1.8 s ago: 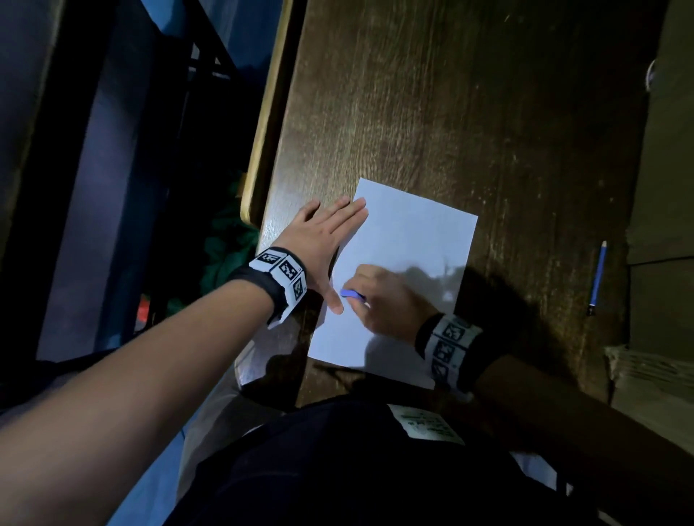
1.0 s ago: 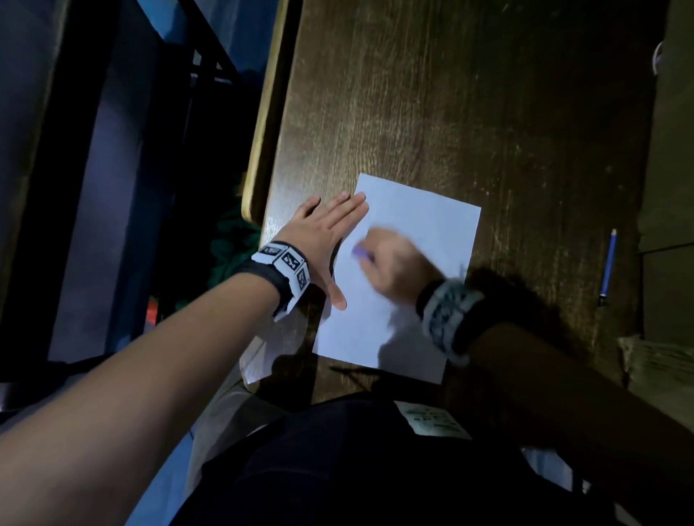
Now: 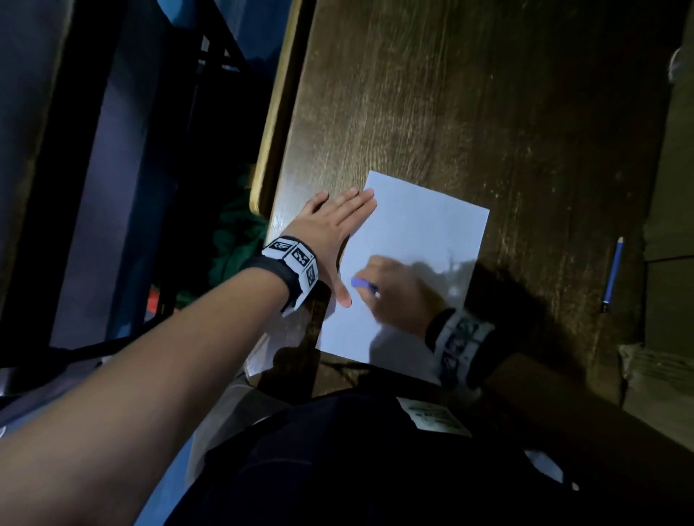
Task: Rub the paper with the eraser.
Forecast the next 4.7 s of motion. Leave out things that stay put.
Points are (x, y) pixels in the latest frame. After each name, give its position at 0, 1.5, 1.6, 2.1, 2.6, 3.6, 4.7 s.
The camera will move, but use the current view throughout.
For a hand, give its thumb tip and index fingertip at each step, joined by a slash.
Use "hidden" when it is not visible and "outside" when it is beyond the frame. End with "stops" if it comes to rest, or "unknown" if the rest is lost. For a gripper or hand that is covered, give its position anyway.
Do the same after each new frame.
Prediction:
purple eraser: (363, 285) (391, 211) (381, 237) (362, 280) (366, 256) (357, 279) (362, 264)
right hand: (368, 290)/(370, 297) (391, 213)/(392, 219) (380, 239)/(382, 247) (363, 282)/(363, 288) (367, 257)/(368, 268) (358, 285)/(359, 294) (358, 268)/(357, 277)

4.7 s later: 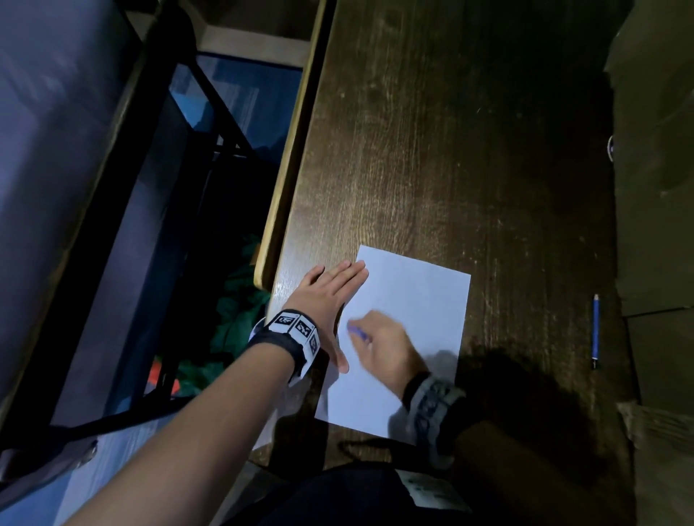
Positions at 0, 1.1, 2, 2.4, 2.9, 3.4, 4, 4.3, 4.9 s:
white sheet of paper: (396, 347) (395, 347) (395, 347) (395, 348) (429, 306) (429, 303) (431, 305) (431, 305) (431, 299)
purple eraser: (357, 331) (356, 333) (364, 335) (366, 337) (407, 296) (381, 325) (383, 306) (379, 329) (389, 297)
left hand: (347, 369)/(363, 267) (349, 369)/(363, 266) (350, 369)/(362, 265) (349, 367)/(362, 265) (368, 334)/(359, 312) (362, 303)/(379, 279) (372, 291)/(384, 280) (366, 292)/(383, 278) (361, 309)/(383, 275)
right hand: (353, 335)/(352, 343) (351, 335)/(351, 343) (358, 336)/(356, 341) (361, 336)/(359, 344) (405, 296)/(398, 291) (376, 325)/(372, 319) (378, 305)/(374, 304) (374, 329)/(369, 330) (383, 297)/(380, 288)

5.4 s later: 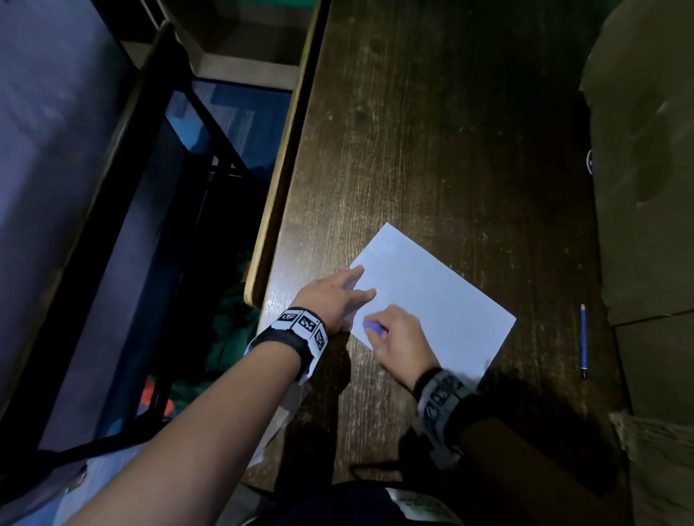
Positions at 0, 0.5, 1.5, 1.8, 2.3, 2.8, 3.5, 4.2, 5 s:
white sheet of paper: (419, 312) (418, 307) (415, 308) (416, 309) (416, 308) (417, 309) (410, 333) stops
purple eraser: (373, 326) (379, 342) (376, 323) (389, 302) (360, 337) (401, 291) (376, 338) (377, 349) (406, 315)
left hand: (351, 322)/(375, 288) (356, 331)/(374, 286) (359, 355)/(368, 284) (359, 353)/(365, 274) (361, 353)/(364, 271) (363, 359)/(363, 273) (369, 394)/(350, 306) (367, 403)/(358, 308) (367, 406)/(358, 308)
right hand: (369, 329)/(364, 326) (372, 347)/(371, 342) (371, 324)/(371, 330) (384, 300)/(384, 308) (359, 340)/(362, 350) (396, 288)/(393, 290) (374, 339)/(374, 343) (376, 348)/(377, 353) (401, 314)/(399, 313)

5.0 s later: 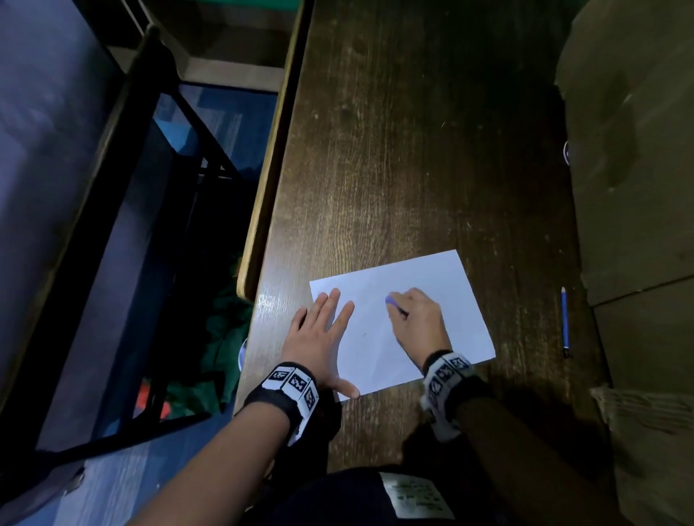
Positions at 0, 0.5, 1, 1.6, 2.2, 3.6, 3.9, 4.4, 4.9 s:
white sheet of paper: (400, 321) (398, 317) (386, 307) stops
purple eraser: (395, 304) (417, 330) (395, 316) (348, 329) (345, 341) (357, 295) (356, 309) (358, 309) (346, 372)
left hand: (359, 392)/(348, 299) (359, 415)/(348, 332) (336, 361)/(341, 287) (340, 377)/(342, 284) stops
right hand: (390, 302)/(388, 302) (414, 339)/(414, 331) (393, 320)/(387, 319) (351, 332)/(352, 338) (344, 344)/(345, 352) (357, 295)/(354, 298) (354, 310)/(353, 318) (358, 311)/(353, 313) (344, 369)/(347, 377)

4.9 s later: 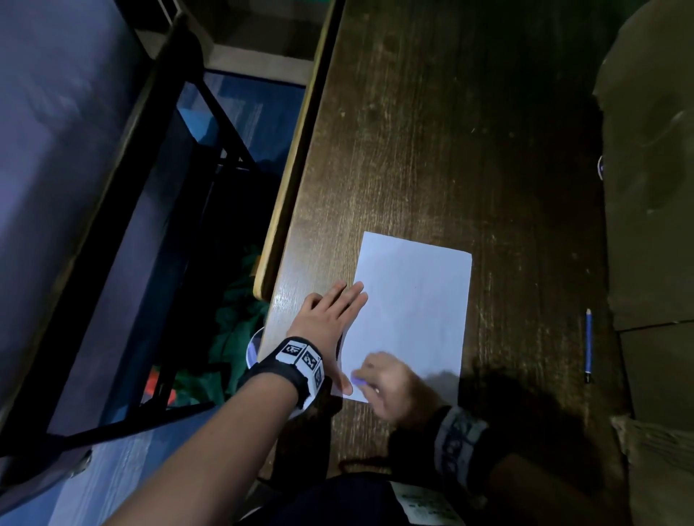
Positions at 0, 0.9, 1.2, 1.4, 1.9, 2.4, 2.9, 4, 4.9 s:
white sheet of paper: (406, 322) (405, 325) (395, 308) (385, 307) (385, 289) (384, 306) (385, 327) (384, 330) (381, 333)
purple eraser: (360, 382) (377, 403) (428, 360) (432, 346) (392, 338) (403, 316) (374, 334) (357, 339) (386, 287)
left hand: (350, 389)/(361, 290) (351, 391)/(361, 292) (366, 399)/(353, 326) (362, 353)/(355, 326) (366, 366)/(370, 292) (365, 347)/(357, 324) (349, 369)/(349, 280) (364, 369)/(355, 279) (374, 359)/(358, 275)
right hand: (359, 379)/(360, 387) (375, 406)/(379, 414) (425, 367)/(423, 360) (428, 351)/(425, 345) (387, 340)/(384, 335) (400, 320)/(398, 313) (371, 339)/(369, 335) (352, 332)/(357, 346) (382, 286)/(382, 278)

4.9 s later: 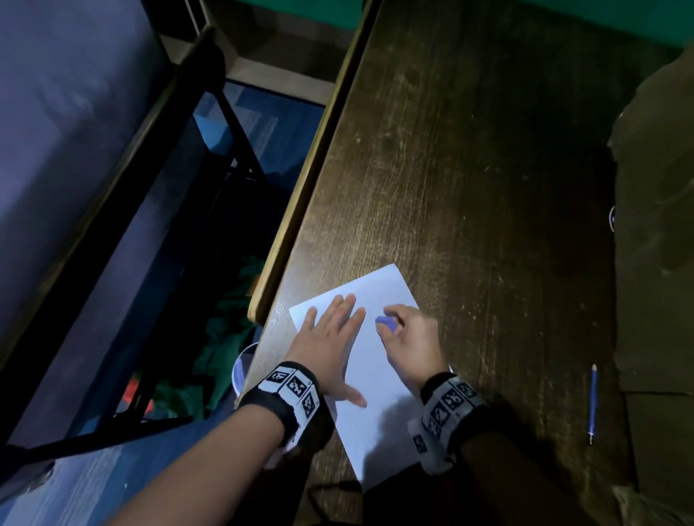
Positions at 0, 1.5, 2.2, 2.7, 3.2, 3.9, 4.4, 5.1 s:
purple eraser: (386, 322) (365, 349) (360, 362) (384, 305) (386, 330) (344, 357) (371, 322) (356, 318)
left hand: (367, 399)/(359, 306) (368, 381)/(360, 294) (367, 376)/(360, 293) (372, 387)/(361, 296) (348, 375)/(343, 302) (338, 398)/(332, 302) (340, 381)/(342, 299) (337, 392)/(342, 295)
right hand: (382, 321)/(383, 312) (362, 353)/(356, 356) (357, 364)/(354, 370) (384, 308)/(380, 304) (385, 332)/(379, 328) (339, 359)/(336, 362) (368, 321)/(364, 317) (354, 318)/(351, 322)

